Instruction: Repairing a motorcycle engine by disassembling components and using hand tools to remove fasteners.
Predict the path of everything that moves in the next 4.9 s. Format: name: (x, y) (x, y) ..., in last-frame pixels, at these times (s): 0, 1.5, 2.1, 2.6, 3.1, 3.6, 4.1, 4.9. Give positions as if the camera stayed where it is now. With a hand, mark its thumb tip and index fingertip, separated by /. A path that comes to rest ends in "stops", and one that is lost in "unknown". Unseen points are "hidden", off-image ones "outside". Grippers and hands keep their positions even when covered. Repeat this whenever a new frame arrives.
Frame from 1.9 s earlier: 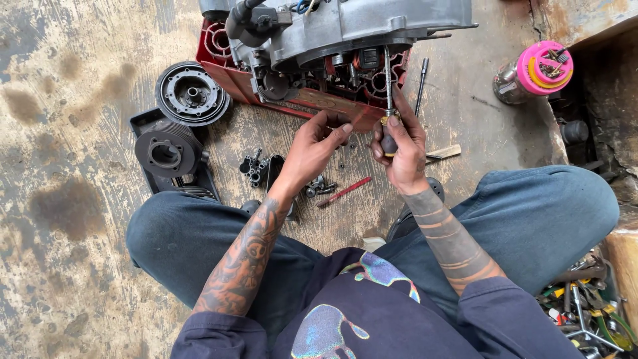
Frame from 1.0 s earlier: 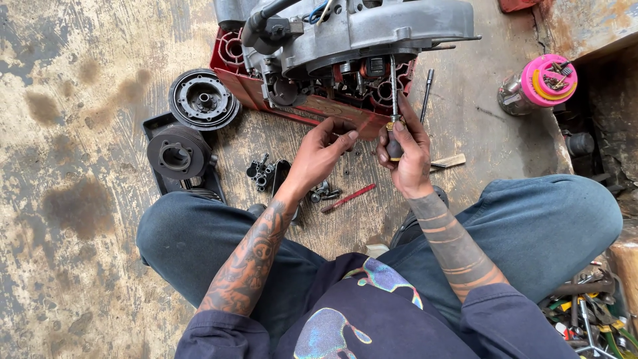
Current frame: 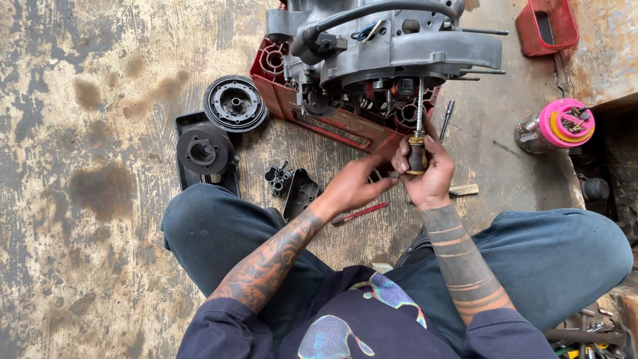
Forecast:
left hand: (393, 179)/(390, 167) (430, 174)/(406, 138) (438, 138)/(418, 124) (441, 136)/(430, 129) (425, 126)/(416, 119) (421, 119)/(424, 124) (432, 141)/(423, 128) (417, 142)/(418, 122)
right hand: (427, 137)/(421, 111) (428, 135)/(405, 141) (424, 138)/(416, 154) (419, 138)/(415, 152) (416, 145)/(430, 121) (418, 147)/(437, 131) (394, 157)/(412, 147) (440, 148)/(397, 156)

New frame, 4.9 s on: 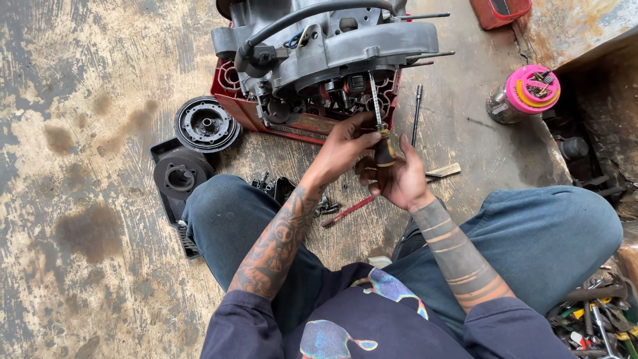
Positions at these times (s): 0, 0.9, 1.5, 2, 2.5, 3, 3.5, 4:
right hand: (404, 137)/(365, 151) (378, 151)/(382, 133) (392, 145)/(375, 143) (395, 145)/(375, 142) (394, 148)/(377, 137) (394, 154)/(385, 142) (394, 155)/(390, 137) (379, 160)/(385, 138)

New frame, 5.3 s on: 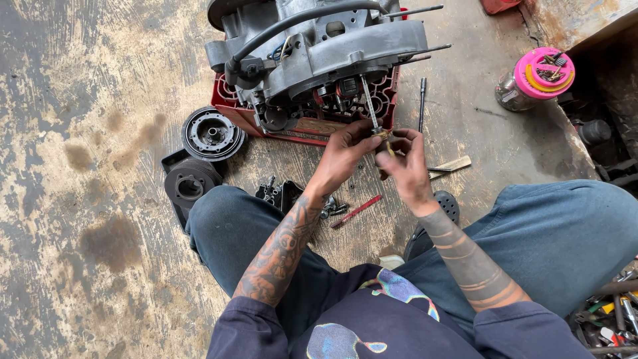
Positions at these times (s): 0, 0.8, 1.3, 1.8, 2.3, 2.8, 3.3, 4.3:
screwdriver with black and yellow handle: (376, 127) (377, 128) (373, 129) (374, 131) (345, 192) (217, 234) (211, 226) (247, 228)
small metal screw: hidden hidden hidden hidden hidden (258, 176) (250, 219) (256, 222)
left hand: (382, 137)/(381, 122) (379, 138)/(382, 121) (371, 140)/(379, 121) (364, 140)/(374, 125) (336, 199)/(350, 192) (215, 244)/(222, 222) (227, 226)/(221, 218) (256, 226)/(262, 221)
right hand: (380, 153)/(394, 134) (401, 129)/(400, 121) (364, 71)/(371, 70) (376, 68)/(381, 70) (373, 126)/(368, 133) (258, 170)/(255, 173) (252, 216)/(252, 218) (256, 221)/(261, 217)

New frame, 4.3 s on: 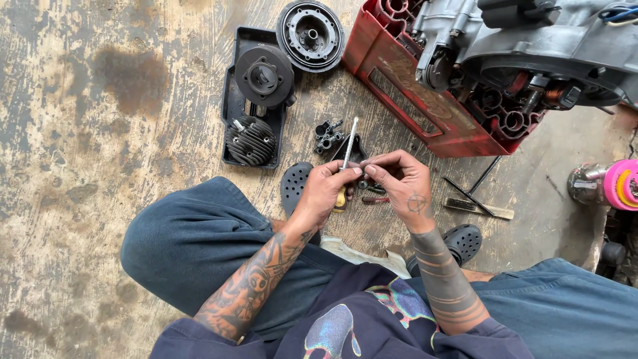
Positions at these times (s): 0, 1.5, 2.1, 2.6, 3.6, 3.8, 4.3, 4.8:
screwdriver with black and yellow handle: (345, 166) (346, 161) (323, 159) (297, 145) (475, 152) (507, 176) (534, 164) (498, 138)
small metal screw: (361, 166) (361, 160) (333, 154) hidden hidden hidden hidden hidden
left hand: (360, 170)/(362, 168) (361, 165)/(361, 150) (332, 165)/(329, 146) (309, 150)/(309, 139) (480, 165)/(489, 145) (511, 190)/(518, 179) (535, 170)/(529, 168) (502, 147)/(511, 130)
right hand: (366, 166)/(371, 164) (363, 162)/(368, 157) (334, 152)/(334, 148) (328, 55)/(331, 57) (458, 212)/(459, 183) (465, 199)/(462, 192) (532, 184)/(514, 174) (486, 151)/(493, 134)

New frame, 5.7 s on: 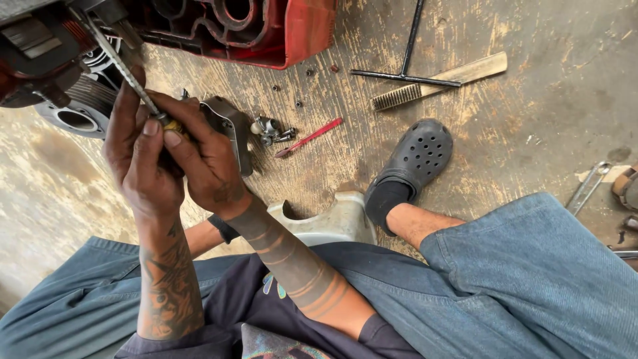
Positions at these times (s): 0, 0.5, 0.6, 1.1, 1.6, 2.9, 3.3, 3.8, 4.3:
screwdriver with black and yellow handle: (150, 105) (145, 100) (145, 100) (150, 100) (153, 100) (178, 97) (164, 114) (202, 105) (186, 116)
left hand: (155, 127)/(133, 72) (155, 125)/(129, 73) (153, 125)/(127, 74) (157, 116)/(131, 65) (159, 118)/(135, 72) (185, 145)/(169, 86) (179, 150)/(180, 95) (184, 130)/(190, 93) (194, 146)/(192, 93)
right hand: (169, 132)/(154, 96) (171, 128)/(152, 91) (170, 127)/(152, 90) (177, 126)/(155, 90) (179, 122)/(150, 92) (180, 93)/(186, 89) (175, 134)/(166, 94) (245, 129)/(242, 128) (198, 153)/(223, 134)

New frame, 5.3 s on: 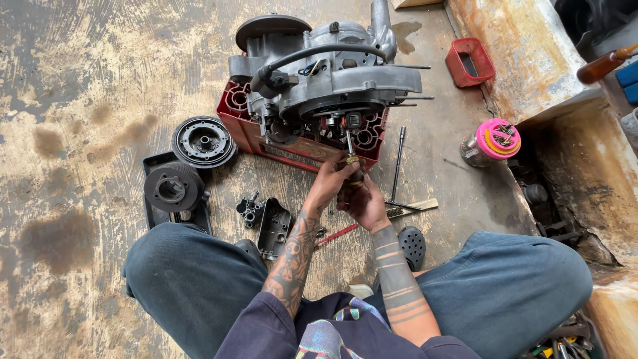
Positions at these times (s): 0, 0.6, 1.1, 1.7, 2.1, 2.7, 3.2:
left hand: (360, 162)/(353, 152) (360, 163)/(349, 152) (363, 165)/(350, 154) (356, 149)/(337, 139) (360, 126)/(340, 121) (353, 117)/(333, 118) (351, 117)/(342, 122)
right hand: (365, 175)/(344, 177) (338, 186)/(342, 182) (345, 180)/(348, 178) (359, 176)/(349, 178) (339, 178)/(352, 169) (346, 172)/(356, 160) (345, 162)/(345, 155)

